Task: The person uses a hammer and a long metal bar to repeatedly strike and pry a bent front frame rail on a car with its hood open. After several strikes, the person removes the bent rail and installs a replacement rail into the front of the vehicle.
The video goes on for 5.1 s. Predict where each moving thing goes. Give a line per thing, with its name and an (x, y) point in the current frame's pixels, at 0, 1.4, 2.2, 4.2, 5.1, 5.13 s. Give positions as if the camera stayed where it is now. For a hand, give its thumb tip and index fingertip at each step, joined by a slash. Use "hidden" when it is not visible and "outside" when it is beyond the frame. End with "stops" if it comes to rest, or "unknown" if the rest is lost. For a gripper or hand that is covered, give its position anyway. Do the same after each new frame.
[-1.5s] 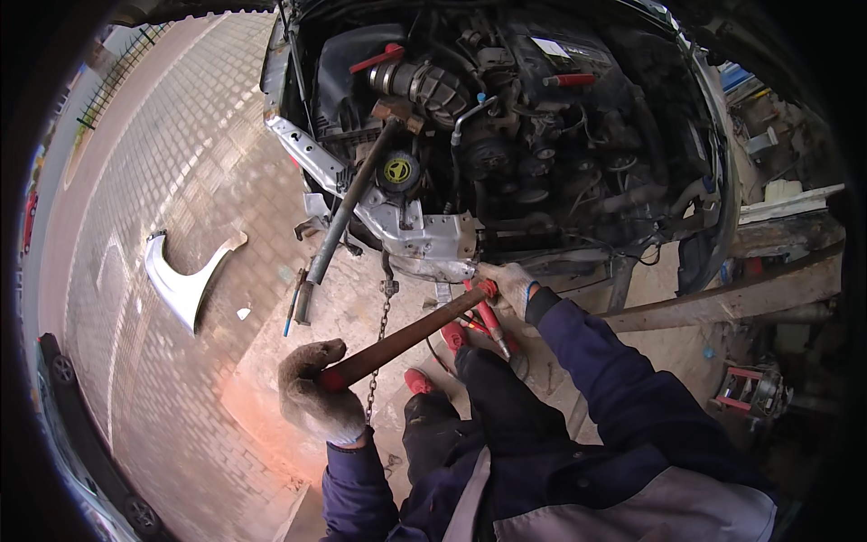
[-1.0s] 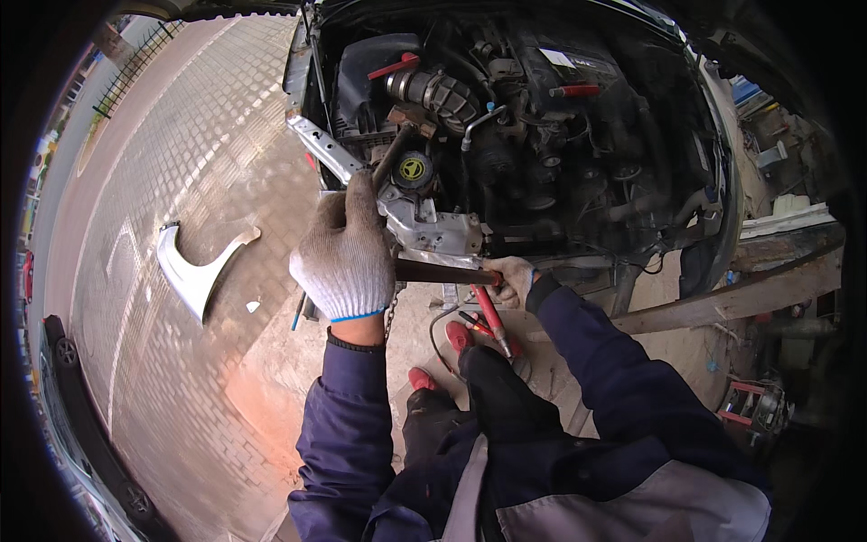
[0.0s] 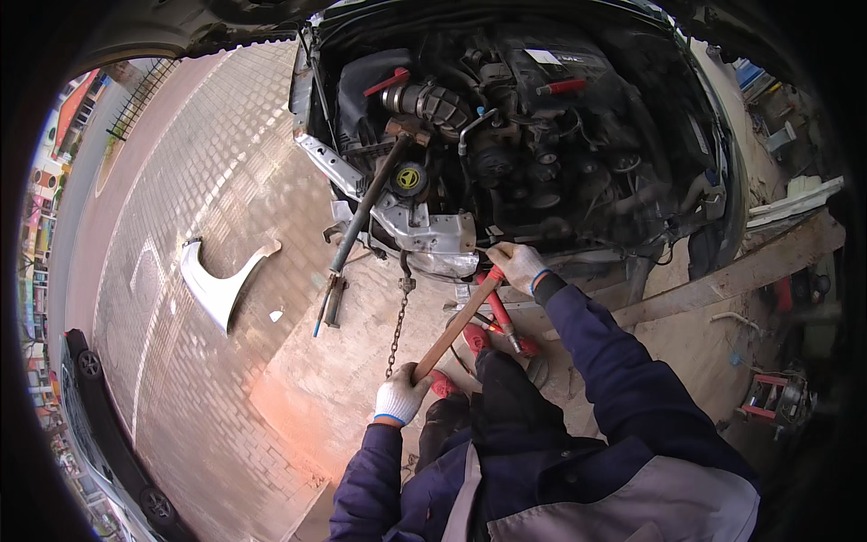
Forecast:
claw hammer with red-taped wooden handle: (452, 329) (469, 315) (466, 361) (529, 365) (447, 402) (448, 404)
left hand: (431, 377)/(415, 367) (456, 349)/(443, 350) (442, 405)/(422, 405) (401, 404)/(388, 406) (400, 448)/(396, 452) (399, 448)/(396, 453)
right hand: (490, 252)/(493, 253) (490, 251)/(497, 260) (493, 308)/(503, 312) (521, 354)/(516, 361) (466, 408)/(480, 391) (471, 405)/(483, 386)

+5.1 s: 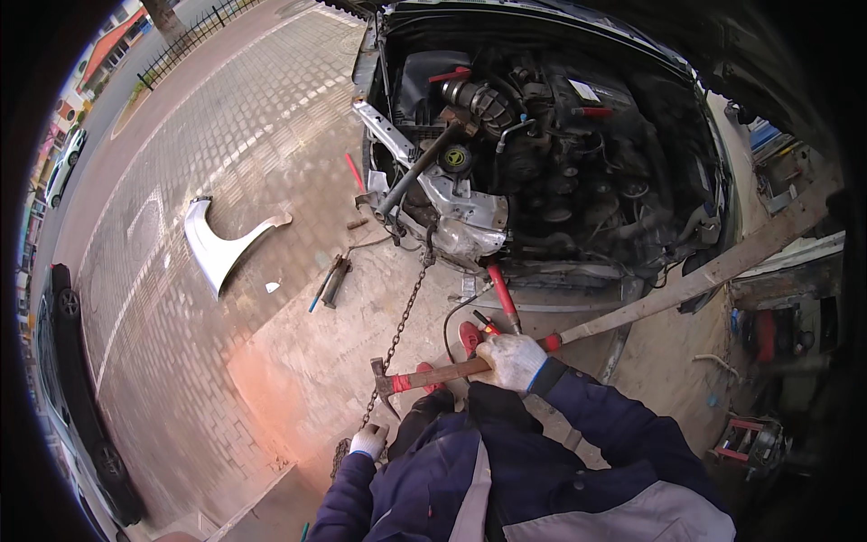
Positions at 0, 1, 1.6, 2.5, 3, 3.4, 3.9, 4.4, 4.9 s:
claw hammer with red-taped wooden handle: (458, 370) (532, 309) (505, 280) (495, 285) (493, 273) (485, 286) (477, 281) (488, 265) (484, 288)
left hand: (387, 427)/(381, 432) (402, 369)/(394, 371) (496, 349)/(486, 340) (479, 333)/(463, 332) (477, 316)/(464, 295) (459, 343)/(449, 331) (446, 322)/(437, 324) (446, 300)/(442, 299) (459, 339)/(446, 337)
right hand: (481, 372)/(494, 356) (527, 328)/(534, 333) (486, 294)/(492, 303) (528, 214)/(528, 233) (513, 214)/(517, 234) (504, 211)/(505, 227) (502, 225)/(518, 222) (511, 229)/(528, 228) (512, 232)/(519, 235)

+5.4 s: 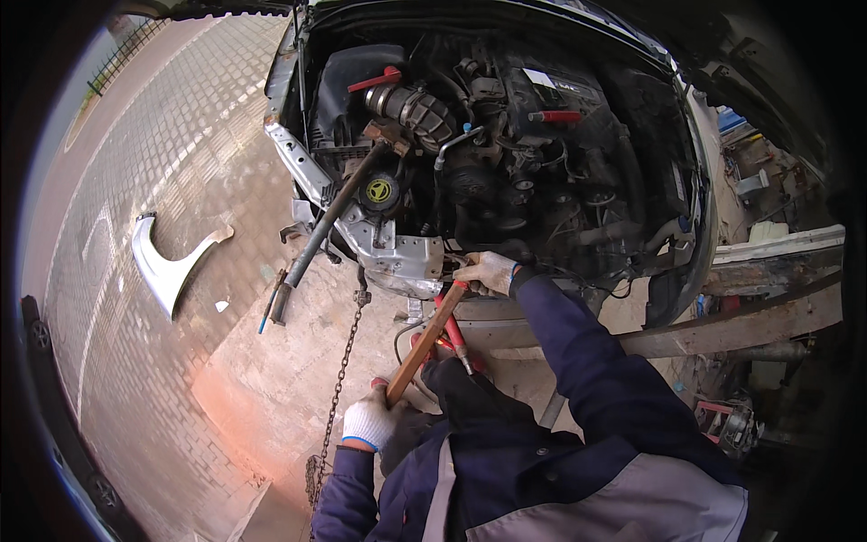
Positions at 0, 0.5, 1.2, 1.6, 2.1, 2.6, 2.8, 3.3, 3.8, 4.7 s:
claw hammer with red-taped wooden handle: (425, 341) (411, 350) (411, 342) (421, 322) (433, 307) (445, 295) (436, 309) (454, 298) (461, 297) (465, 292)
left hand: (403, 403)/(384, 393) (388, 416)/(367, 405) (393, 396)/(372, 386) (400, 356)/(384, 356) (413, 333)/(402, 330) (427, 313)/(419, 311) (414, 330)/(406, 325) (437, 314)/(433, 315) (440, 293)/(437, 286) (424, 303)/(432, 292)
right hand: (454, 274)/(464, 281) (440, 285)/(445, 289) (433, 288)/(445, 279) (442, 284)/(462, 270) (449, 281)/(470, 274) (449, 283)/(474, 278) (451, 282)/(475, 277) (452, 289)/(475, 284) (453, 290)/(476, 282) (454, 286)/(474, 276)

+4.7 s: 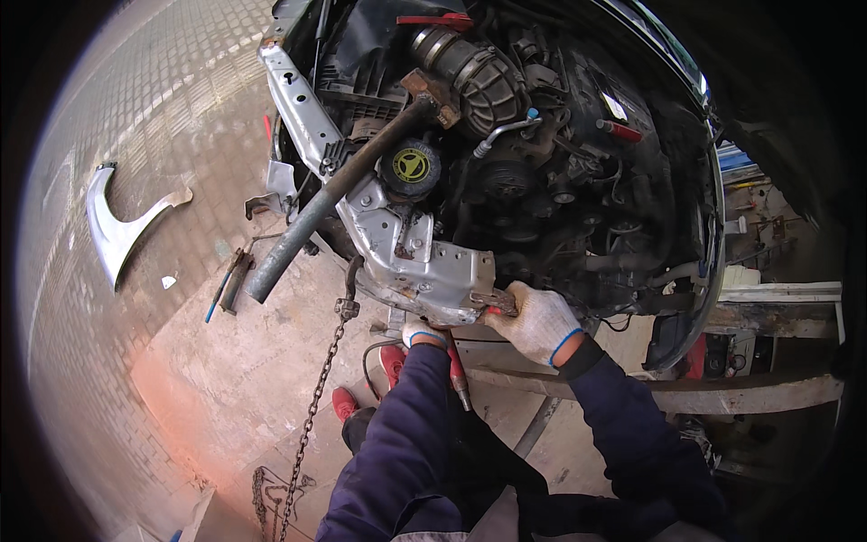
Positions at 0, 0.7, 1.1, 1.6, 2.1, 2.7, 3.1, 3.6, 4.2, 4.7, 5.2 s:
claw hammer with red-taped wooden handle: (474, 313) (419, 393) (581, 226) (526, 205) (504, 182) (467, 308) (442, 379) (446, 340) (502, 403) (512, 412) (518, 409)
sledgehammer with metal pipe handle: (344, 180) (344, 180) (344, 180) (344, 180) (344, 180) (344, 180) (344, 180) (344, 180) (344, 180) (342, 176) (441, 132)
left hand: (411, 315)/(420, 302) (434, 517)/(355, 342) (710, 168)/(662, 123) (610, 120)/(568, 94) (595, 58)/(579, 57) (626, 341)/(590, 351) outside/(520, 535) (547, 455)/(496, 394) (462, 468)/(428, 436) (480, 480)/(466, 456) (480, 481)/(463, 461)
right hand: (488, 315)/(509, 304) (497, 338)/(485, 356) (507, 307)/(476, 321) (495, 288)/(471, 296) (469, 260)/(450, 283) (485, 273)/(465, 293) (468, 295)/(475, 264) (470, 277)/(472, 261) (504, 261)/(503, 260) (363, 130)/(398, 122) (422, 108)/(418, 111)

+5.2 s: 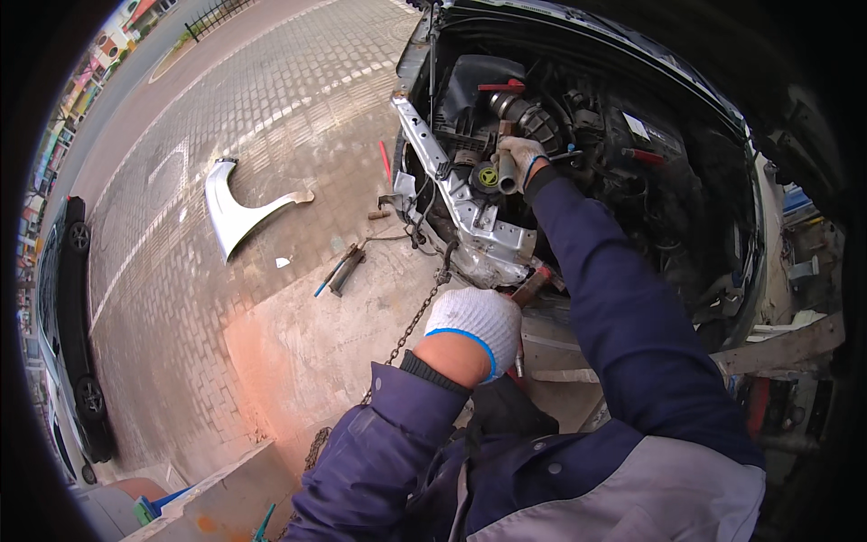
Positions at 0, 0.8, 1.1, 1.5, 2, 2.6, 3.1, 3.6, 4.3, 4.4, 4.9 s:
claw hammer with red-taped wooden handle: (526, 291) (517, 292) (512, 290) (508, 299) (512, 306) (506, 312) (502, 318) (497, 322) stops
sledgehammer with metal pipe handle: (507, 160) (539, 411) (500, 370) (543, 378) (641, 245) (614, 250) (608, 263) (573, 292) (586, 301) (598, 291) (561, 295)
left hand: (499, 335)/(493, 328) (489, 308)/(469, 295) (479, 309)/(456, 302) (480, 322)/(459, 309) (487, 334)/(465, 329) (480, 347)/(463, 339) (471, 357)/(455, 347) (464, 363)/(453, 350) stops
right hand: (495, 145)/(494, 147) (525, 421)/(538, 420) (493, 377)/(507, 374) (530, 380)/(536, 384) (623, 233)/(611, 238) (601, 221)/(592, 243) (598, 250)/(590, 268) (562, 277)/(558, 297) (576, 283)/(571, 301) (590, 275)/(583, 293) (550, 287)/(558, 301)

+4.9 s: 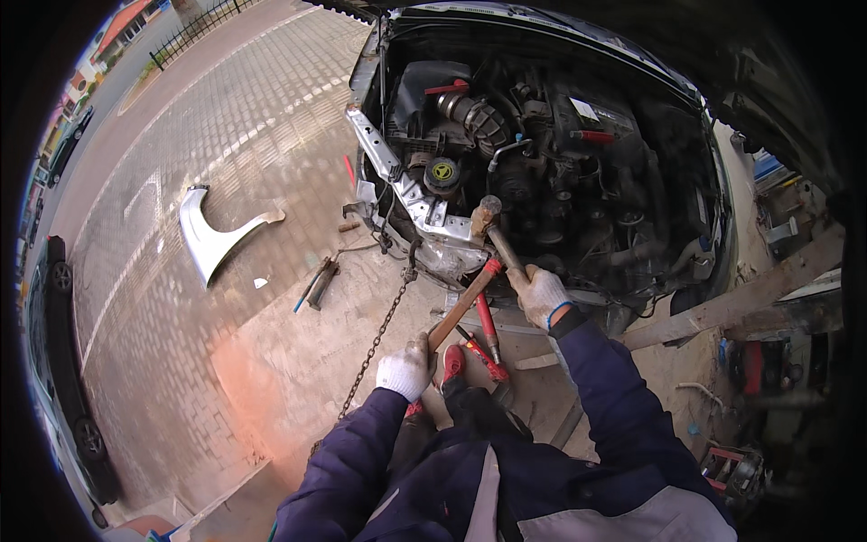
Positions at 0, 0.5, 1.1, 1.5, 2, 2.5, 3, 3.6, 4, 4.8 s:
claw hammer with red-taped wooden handle: (458, 310) (459, 309) (463, 301) (471, 298) (468, 301) (470, 316) (471, 286) (477, 265) (480, 257) (486, 236)
sledgehammer with metal pipe handle: (519, 275) (530, 281) (523, 263) (537, 251) (526, 259) (543, 293) (546, 321) (551, 337) (543, 337) (550, 353)
left hand: (434, 355)/(421, 339) (434, 354)/(423, 335) (433, 339)/(420, 330) (442, 330)/(432, 321) (433, 333)/(427, 323) (448, 355)/(433, 342) (446, 309)/(428, 298) (453, 277)/(424, 268) (455, 263)/(422, 260) (460, 230)/(429, 229)
right hand: (508, 269)/(519, 283) (521, 276)/(520, 292) (512, 258)/(519, 279) (527, 243)/(528, 263) (518, 256)/(525, 277) (535, 287)/(537, 306) (541, 313)/(537, 332) (546, 327)/(540, 347) (539, 330)/(532, 348) (547, 341)/(540, 360)

